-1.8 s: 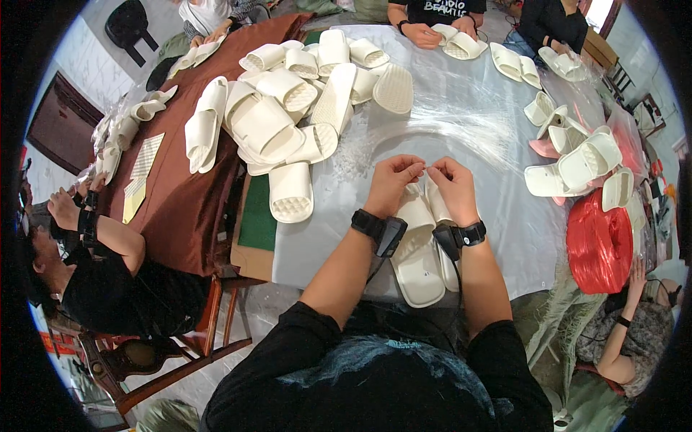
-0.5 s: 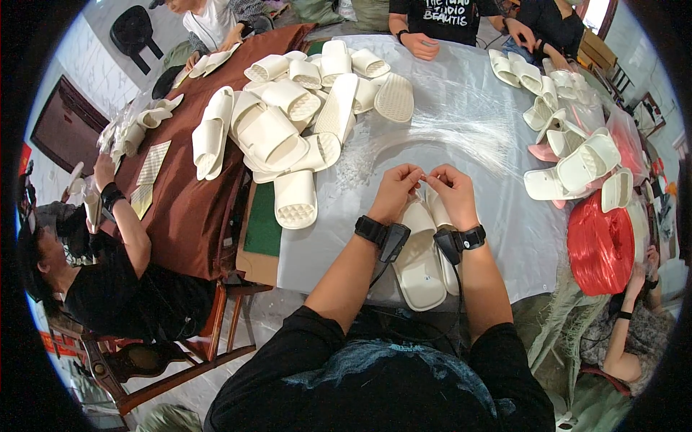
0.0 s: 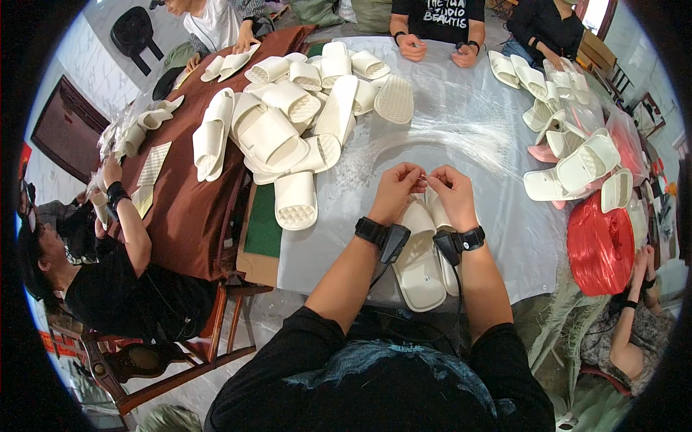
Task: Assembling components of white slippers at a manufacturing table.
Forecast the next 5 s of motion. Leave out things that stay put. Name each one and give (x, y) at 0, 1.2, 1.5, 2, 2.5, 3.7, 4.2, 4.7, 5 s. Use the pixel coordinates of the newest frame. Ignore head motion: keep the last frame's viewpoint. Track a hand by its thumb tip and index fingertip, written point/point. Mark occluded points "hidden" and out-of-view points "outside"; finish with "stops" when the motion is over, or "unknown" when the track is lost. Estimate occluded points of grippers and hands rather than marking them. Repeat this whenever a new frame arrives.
left hand: (421, 172)/(424, 175) (418, 178)/(419, 178) (421, 181)/(421, 180) (430, 173)/(433, 174) (433, 170)/(428, 171) (438, 161)/(435, 158) (439, 163)/(437, 162) (431, 161)/(426, 160) (428, 160)/(423, 160)
right hand: (431, 179)/(432, 181) (429, 180)/(431, 178) (429, 182)/(430, 180) (440, 176)/(441, 178) (432, 167)/(433, 169) (437, 163)/(438, 164) stops

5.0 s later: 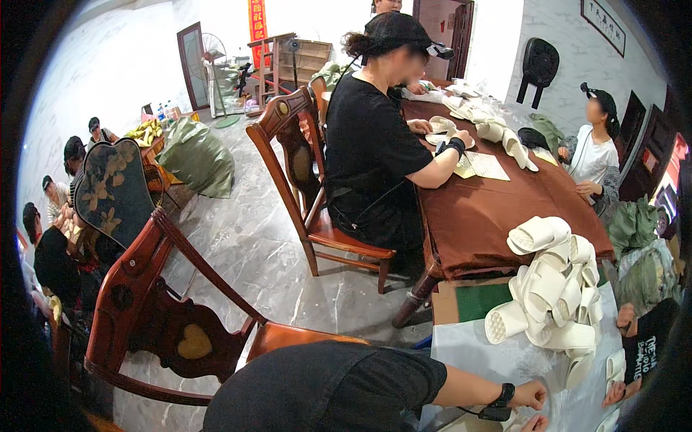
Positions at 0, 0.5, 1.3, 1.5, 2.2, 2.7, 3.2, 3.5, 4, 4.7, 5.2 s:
white slipper: (468, 429) (468, 429) (468, 429) (468, 429) (468, 429) (468, 429) (468, 429) (468, 429) (468, 429) (476, 425) outside
left hand: (539, 408)/(539, 404) (539, 410)/(537, 408) (534, 416)/(534, 412) (534, 415)/(532, 412) (538, 410)/(534, 410) (532, 406)/(532, 409) (524, 408)/(526, 408) (528, 408)/(529, 408) (530, 408)/(529, 409) (530, 412)/(529, 409) (518, 391)/(520, 387)
right hand: (540, 414)/(539, 415) (541, 414)/(541, 414) (540, 415)/(537, 416) (539, 416)/(535, 416) (535, 419)/(536, 419) (532, 411)/(531, 414) (523, 415)/(524, 416) (526, 414)/(526, 416) (533, 416)/(536, 417) (462, 428)/(481, 421) outside

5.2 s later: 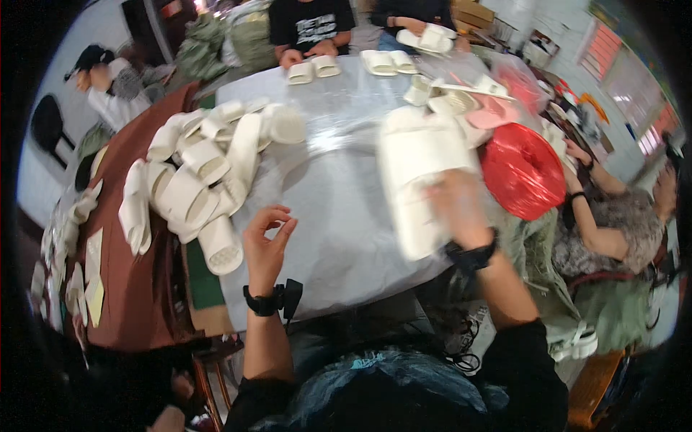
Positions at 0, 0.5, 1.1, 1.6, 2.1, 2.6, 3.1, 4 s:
white slipper: (411, 186) (534, 150) (541, 146) (539, 152) stops
white slipper: (450, 167) (564, 163) (562, 175) stops
white slipper: (133, 208) (133, 208) (137, 186) (131, 175) (364, 227) (452, 188) (317, 257) (326, 237)
white slipper: (144, 206) (144, 206) (146, 184) (142, 176) (371, 247) (353, 212) (350, 216) (364, 213)
left hand: (294, 220)/(289, 218) (254, 248)/(250, 247) (156, 203)/(129, 191) (153, 207)/(128, 188) (325, 275)/(333, 238) (330, 216)/(349, 200) (311, 269)/(281, 230) (312, 233)/(306, 200)
right hand: (435, 188)/(443, 182) (552, 151)/(553, 146) (502, 144)/(504, 135) (384, 172)/(377, 146) (413, 196)/(405, 194) (496, 139)/(485, 132) (320, 184)/(314, 170) (404, 168)/(405, 162)

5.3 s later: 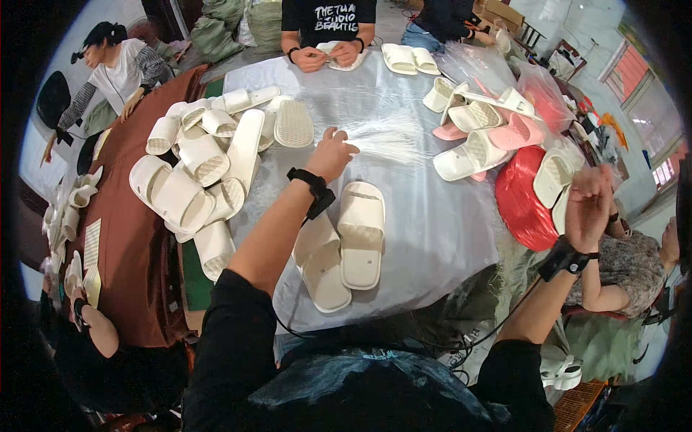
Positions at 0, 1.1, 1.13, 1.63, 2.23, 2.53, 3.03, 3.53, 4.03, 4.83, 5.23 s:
white slipper: (321, 262) (321, 262) (321, 262) (321, 262) (321, 262) (322, 263) (319, 259) (328, 261) (327, 260) (335, 269) (335, 269)
clear plastic loop fastener: (355, 149) (315, 245) (311, 240) (312, 210) (311, 211) (308, 218) (303, 216) (312, 214) (312, 217) (318, 207) (313, 199)
left hand: (345, 158)/(353, 153) (313, 259)/(315, 244) (307, 254)/(309, 239) (310, 217)/(309, 204) (309, 214)/(310, 211) (304, 213)/(306, 211) (300, 207)/(301, 211) (299, 189)/(300, 197) (299, 196)/(303, 203) (308, 191)/(312, 197) (308, 192)/(311, 199)
right hand: (604, 181)/(599, 165) (590, 256)/(596, 247) (580, 243)/(586, 236) (626, 356)/(620, 351) (330, 268)/(322, 257) (327, 265)/(323, 252) (318, 265)/(318, 255) (330, 280)/(329, 274) (332, 295)/(327, 292) (340, 278)/(336, 276) (368, 246)/(363, 244)

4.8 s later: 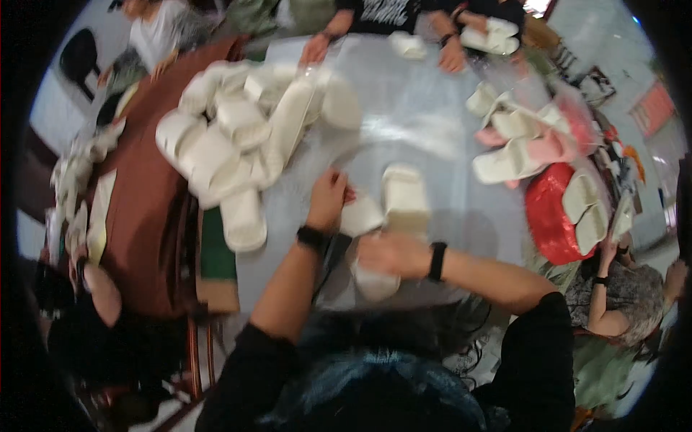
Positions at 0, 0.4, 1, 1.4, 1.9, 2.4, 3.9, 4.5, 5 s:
white slipper: (405, 205) (405, 205) (405, 205) (408, 221) (413, 225) (395, 221) (403, 215) stops
clear plastic loop fastener: (353, 189) (349, 181) (380, 161) (409, 165) (402, 175) (388, 193) (356, 164) (356, 175) (377, 177)
left hand: (345, 172)/(348, 179) (345, 172)/(346, 180) (382, 160)/(374, 165) (408, 165)/(401, 165) (402, 176)/(395, 176) (396, 189)/(390, 192) (355, 163)/(353, 171) (351, 179)/(350, 176) (373, 181)/(374, 182)
right hand: (370, 263)/(366, 261) (407, 232)/(402, 230) (445, 223)/(438, 228) (460, 220)/(453, 224) (460, 234)/(455, 240) (386, 215)/(385, 218) (358, 167)/(361, 163) (365, 173)/(369, 171) (385, 172)/(384, 170)

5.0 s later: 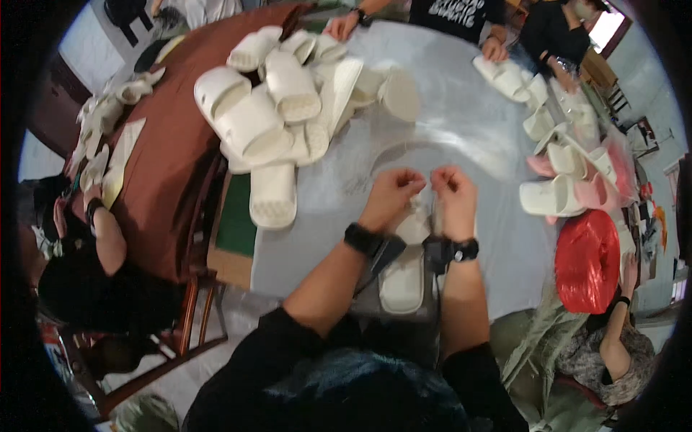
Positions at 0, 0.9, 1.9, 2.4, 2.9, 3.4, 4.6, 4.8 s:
clear plastic loop fastener: (428, 181) (427, 182) (407, 176) (401, 176) (400, 175) (410, 175) (408, 180) (403, 179)
left hand: (423, 185)/(423, 185) (421, 184)/(420, 181) (403, 178)/(401, 179) (395, 176)/(393, 178) (396, 177)/(396, 178) stops
right hand: (437, 178)/(437, 176) (433, 179)/(431, 174) (415, 175)/(416, 174) (410, 178)/(412, 178) (409, 179)/(413, 179) (420, 174)/(420, 176) (416, 182)/(418, 182) (411, 182)/(414, 183)

